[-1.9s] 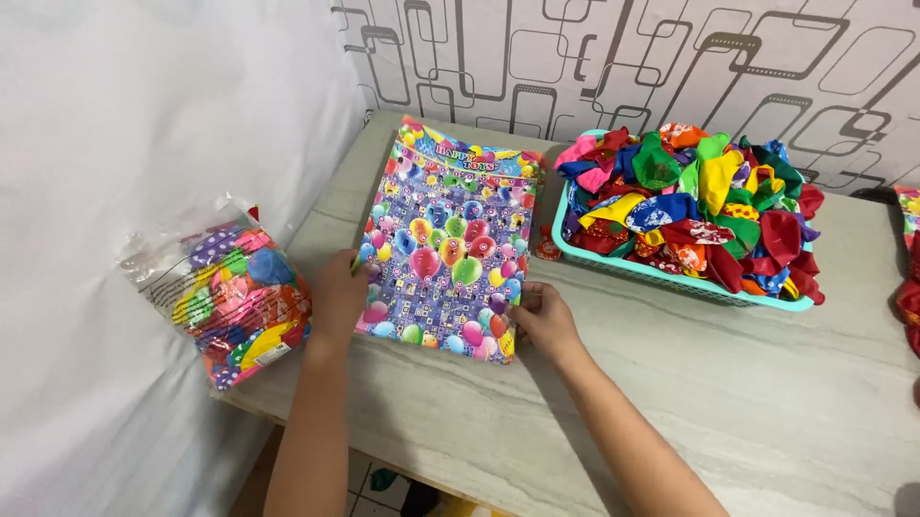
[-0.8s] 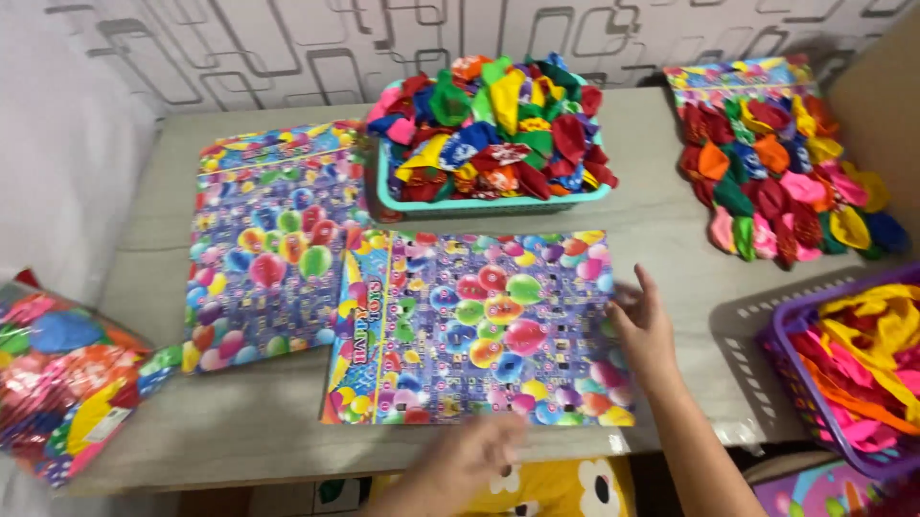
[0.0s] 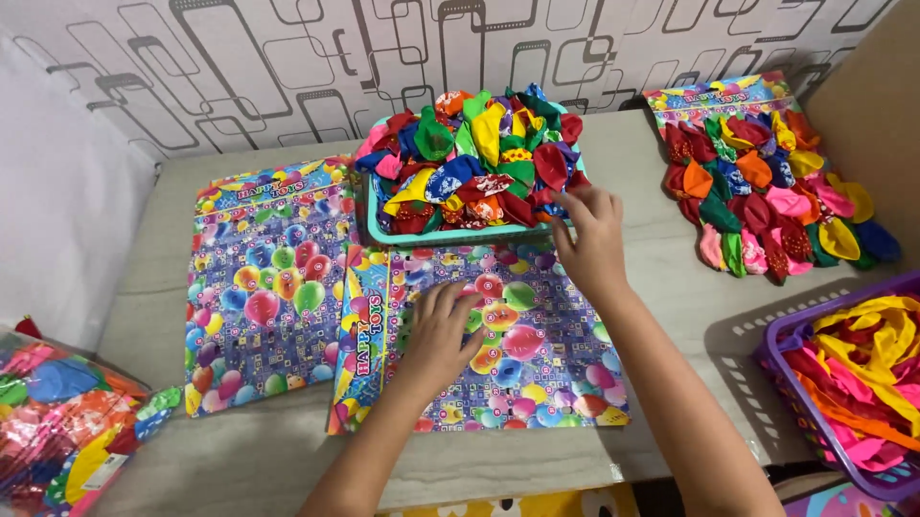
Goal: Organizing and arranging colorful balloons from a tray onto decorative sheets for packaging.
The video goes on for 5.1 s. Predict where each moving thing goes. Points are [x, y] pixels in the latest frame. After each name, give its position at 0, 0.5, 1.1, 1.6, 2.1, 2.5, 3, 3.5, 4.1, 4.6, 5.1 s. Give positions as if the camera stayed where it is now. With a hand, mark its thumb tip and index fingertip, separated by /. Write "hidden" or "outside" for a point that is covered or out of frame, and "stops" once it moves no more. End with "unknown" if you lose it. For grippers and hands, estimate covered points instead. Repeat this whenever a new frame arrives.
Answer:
balloon-print Happy Toys sheet: [477, 339] [455, 367] [460, 376] [460, 376] [460, 376] [460, 376] [460, 371] stops
red balloon: [563, 201] [632, 233] [526, 283] [519, 283] [515, 280] [548, 282] [533, 283] [525, 286] [525, 284] [536, 277] [548, 269]
left hand: [482, 332]/[480, 298] [471, 365]/[470, 330] [531, 295]/[527, 266] [515, 281]/[509, 255] [507, 275]/[501, 256] [504, 274]/[512, 260] [500, 276]/[492, 274] [498, 270]/[493, 272] [499, 272]/[493, 271] [493, 269]/[488, 268] [477, 274]/[478, 258]
right hand: [554, 219]/[549, 195] [670, 212]/[668, 217] [531, 282]/[527, 277] [526, 284]/[519, 281] [519, 282]/[520, 281] [540, 267]/[538, 264] [533, 280]/[536, 280] [530, 282]/[536, 281] [528, 280]/[534, 281] [524, 288]/[526, 284] [576, 266]/[572, 257]

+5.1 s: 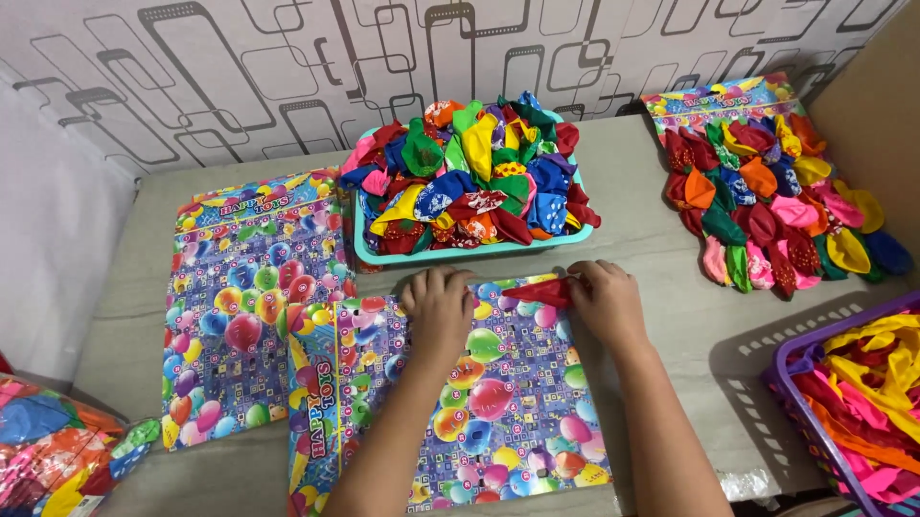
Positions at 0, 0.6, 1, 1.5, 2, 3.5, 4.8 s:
balloon-print Happy Toys sheet: [448, 398] [451, 399] [450, 399] [431, 390] stops
red balloon: [543, 293] [539, 316] stops
blue polka-dot balloon: [548, 213] [548, 209] [617, 250] [545, 317] [530, 345] [529, 345] [539, 327]
left hand: [469, 296]/[470, 279] [495, 317]/[487, 291] [494, 318]/[486, 292] [517, 324]/[521, 303] [514, 340]/[507, 324] [503, 335]/[500, 308] [472, 310]/[477, 298]
right hand: [573, 284]/[569, 274] [543, 210]/[565, 193] [624, 245]/[624, 251] [547, 294]/[543, 287] [511, 332]/[504, 317] [506, 331]/[503, 321] [514, 324]/[514, 319]

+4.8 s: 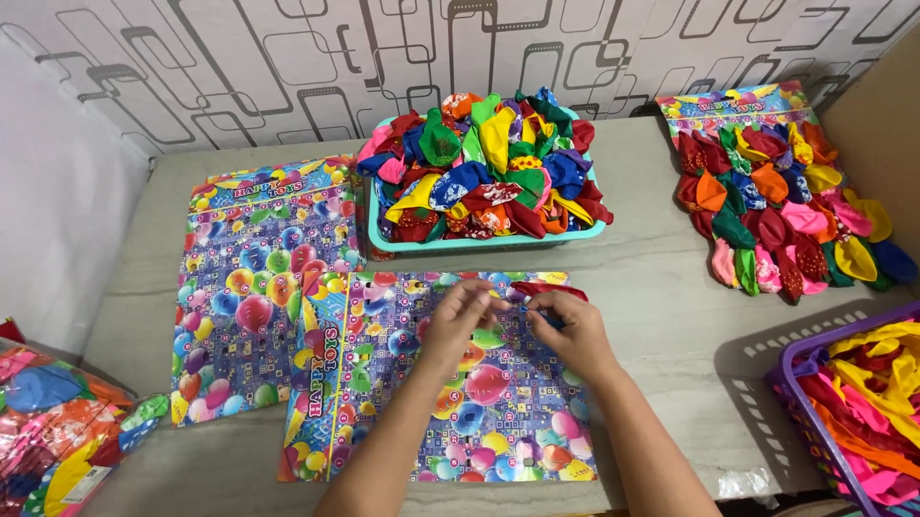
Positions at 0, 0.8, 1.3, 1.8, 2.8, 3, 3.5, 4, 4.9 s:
blue polka-dot balloon: [551, 319] hidden hidden hidden [554, 306] [554, 305] [556, 300] stops
orange patterned balloon: [489, 218] [489, 218] [489, 218] [489, 218] [489, 218] [489, 218] [489, 218] [518, 212] [525, 309]
left hand: [485, 298]/[491, 287] [474, 290]/[468, 289] [476, 290]/[472, 291] [476, 290]/[473, 291] [468, 305]/[464, 272] [491, 320]/[489, 285] [500, 323]/[481, 280] [488, 316]/[472, 278] [500, 315]/[507, 307]
right hand: [526, 314]/[526, 309] [528, 306]/[527, 307] [524, 303]/[524, 302] [526, 308]/[519, 303] [586, 286]/[575, 272] [509, 320]/[522, 272] [531, 277]/[527, 258] [556, 236]/[543, 216] [549, 294]/[546, 281]

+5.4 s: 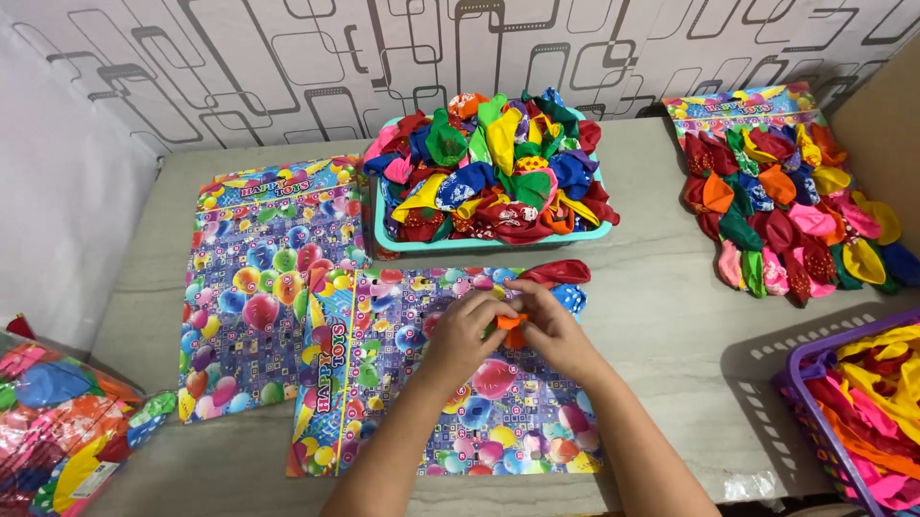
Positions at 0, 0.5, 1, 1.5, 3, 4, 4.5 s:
orange patterned balloon: [510, 326] [522, 311] [514, 310] [513, 313] [535, 319] [529, 321] [553, 324]
left hand: [510, 328]/[515, 316] [512, 321]/[516, 296] [511, 317]/[508, 288] [503, 312]/[493, 283] [456, 283]/[467, 274] [452, 282]/[464, 275] [475, 297]/[488, 284]
right hand: [520, 331]/[502, 281] [520, 316]/[511, 303] [517, 309]/[515, 305] [514, 311]/[509, 304] [527, 316]/[526, 311] [524, 319]/[517, 311] [585, 296]/[588, 292]

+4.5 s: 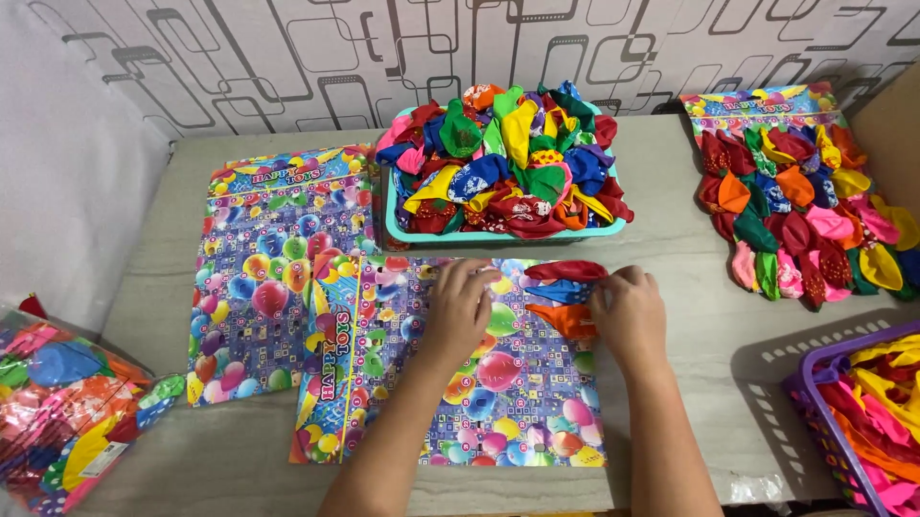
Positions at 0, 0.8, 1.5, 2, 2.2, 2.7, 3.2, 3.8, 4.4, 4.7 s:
green balloon: [546, 181] [546, 181] [546, 181] [543, 183] [591, 154] [606, 310] [592, 317] [552, 336] [537, 329] [558, 333]
left hand: [486, 292]/[500, 279] [510, 315]/[504, 279] [503, 310]/[493, 273] [503, 311]/[494, 274] [503, 310]/[495, 274] [504, 311]/[495, 276] [500, 308]/[501, 277] [540, 341]/[537, 321] [524, 326]/[519, 300] [516, 321]/[510, 295]
right hand: [596, 294]/[600, 290] [528, 307]/[559, 267] [574, 183]/[576, 182] [550, 190]/[558, 191] [608, 152]/[609, 155] [602, 291]/[604, 287] [590, 298]/[579, 286] [540, 337]/[537, 315] [536, 328]/[530, 319] [537, 326]/[530, 319]

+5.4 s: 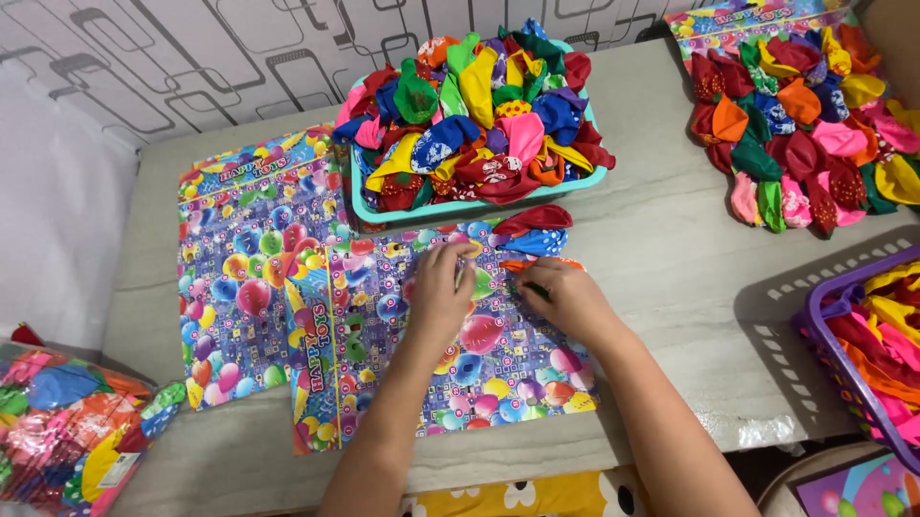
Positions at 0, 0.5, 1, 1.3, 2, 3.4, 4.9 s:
balloon-print Happy Toys sheet: [438, 333] [443, 344] [435, 347] [435, 347] [432, 347] [444, 351] [415, 327]
green balloon: [535, 292] [530, 294] hidden hidden hidden [509, 291] [521, 282]
left hand: [471, 264]/[476, 250] [452, 237]/[453, 238] [458, 239]/[459, 241] [458, 240]/[459, 241] [454, 239]/[458, 240] [506, 324]/[479, 257] [476, 328]/[476, 258]
right hand: [519, 291]/[515, 283] [514, 291]/[512, 287] [508, 293]/[509, 292] [508, 297]/[510, 296] [509, 299]/[509, 296] [496, 304]/[492, 274] [578, 147]/[577, 146]

